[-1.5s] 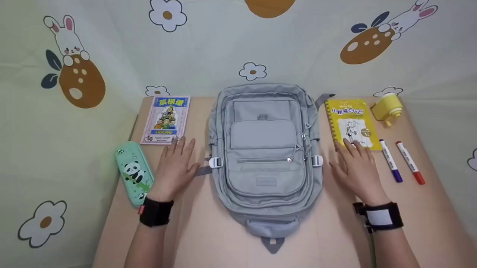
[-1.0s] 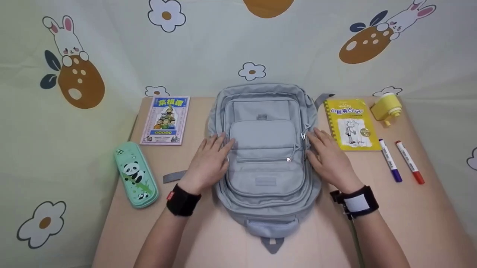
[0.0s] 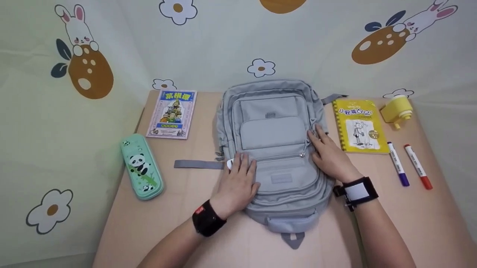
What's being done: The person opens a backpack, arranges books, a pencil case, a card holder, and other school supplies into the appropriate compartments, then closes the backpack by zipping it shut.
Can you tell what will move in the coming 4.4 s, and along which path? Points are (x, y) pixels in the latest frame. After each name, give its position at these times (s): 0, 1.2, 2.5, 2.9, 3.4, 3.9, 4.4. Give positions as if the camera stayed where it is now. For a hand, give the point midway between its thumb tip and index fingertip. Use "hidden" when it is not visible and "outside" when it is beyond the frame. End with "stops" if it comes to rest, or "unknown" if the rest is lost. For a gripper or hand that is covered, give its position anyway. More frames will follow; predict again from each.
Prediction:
left hand: (253, 173) (218, 160) (217, 183) (222, 197) (235, 205) stops

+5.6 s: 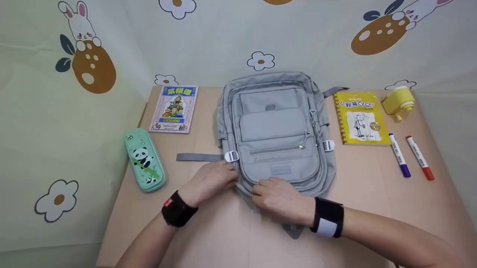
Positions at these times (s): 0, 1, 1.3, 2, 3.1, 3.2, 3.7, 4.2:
gray backpack: (276, 146) (261, 142) stops
left hand: (235, 181) (239, 190) (254, 194) (253, 196) (275, 194) (273, 194) (273, 194) (291, 188)
right hand: (256, 204) (266, 192) (269, 190) (292, 189) (290, 190) (294, 187) (307, 173) (311, 178)

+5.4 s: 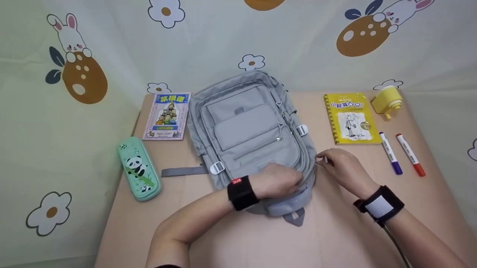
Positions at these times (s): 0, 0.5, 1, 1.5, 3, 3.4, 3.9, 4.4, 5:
left hand: (293, 189) (300, 185) (303, 183) (303, 184) (295, 183) (295, 185) (295, 185) (294, 181) (291, 174)
right hand: (316, 163) (319, 169) (316, 170) (316, 155) (311, 138) (307, 131) (303, 126) (305, 144) (295, 173)

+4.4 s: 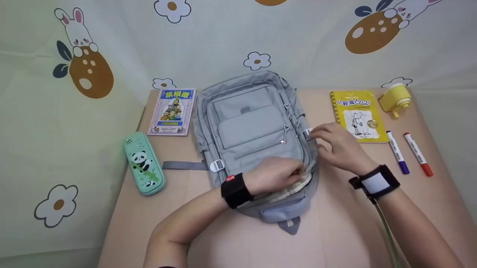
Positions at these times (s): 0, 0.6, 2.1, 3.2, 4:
left hand: (298, 179) (295, 173) (248, 144) stops
right hand: (310, 143) (299, 171) (314, 131) (344, 119) (339, 126)

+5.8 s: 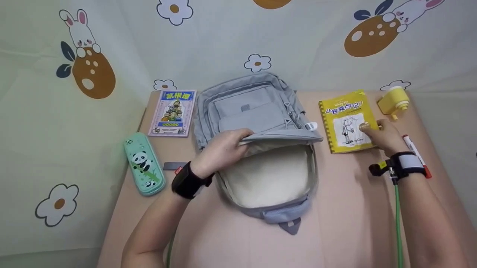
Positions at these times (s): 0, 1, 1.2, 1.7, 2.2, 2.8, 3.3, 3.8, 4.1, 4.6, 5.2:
gray backpack: (258, 145) (256, 145) (256, 145) (257, 144) (257, 144) (257, 143) (257, 145) (258, 145) (258, 146) (269, 150) (277, 151)
yellow book: (349, 122) (347, 177) (319, 177) (279, 160) (269, 158) (259, 154) (269, 161) stops
left hand: (250, 143) (248, 136) (248, 135) (248, 135) (248, 136) (249, 136) (249, 138) (251, 141) (248, 144) (250, 140) (258, 131)
right hand: (363, 129) (365, 168) (336, 167) (293, 144) (279, 144) (279, 145) (304, 152) (309, 132) (296, 137) (307, 145) (302, 142)

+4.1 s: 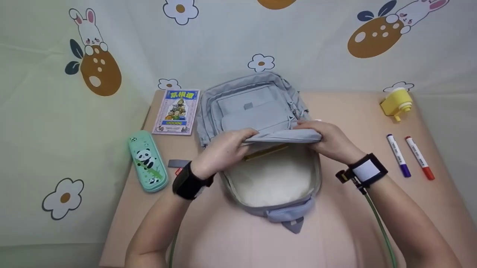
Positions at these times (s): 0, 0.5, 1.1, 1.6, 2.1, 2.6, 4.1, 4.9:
gray backpack: (261, 144) (271, 149) (279, 150) (280, 151) (281, 150) (280, 149) (292, 152) (289, 146)
pink and blue cartoon book: (177, 112) (177, 112) (177, 112) (177, 112) (177, 112) (177, 112) (189, 110) (200, 112)
left hand: (251, 142) (253, 139) (261, 129) (234, 114) (188, 117) (175, 125) (171, 124) (179, 121)
right hand: (299, 136) (309, 144) (305, 141) (305, 133) (308, 132) (308, 133) (321, 138) (318, 126)

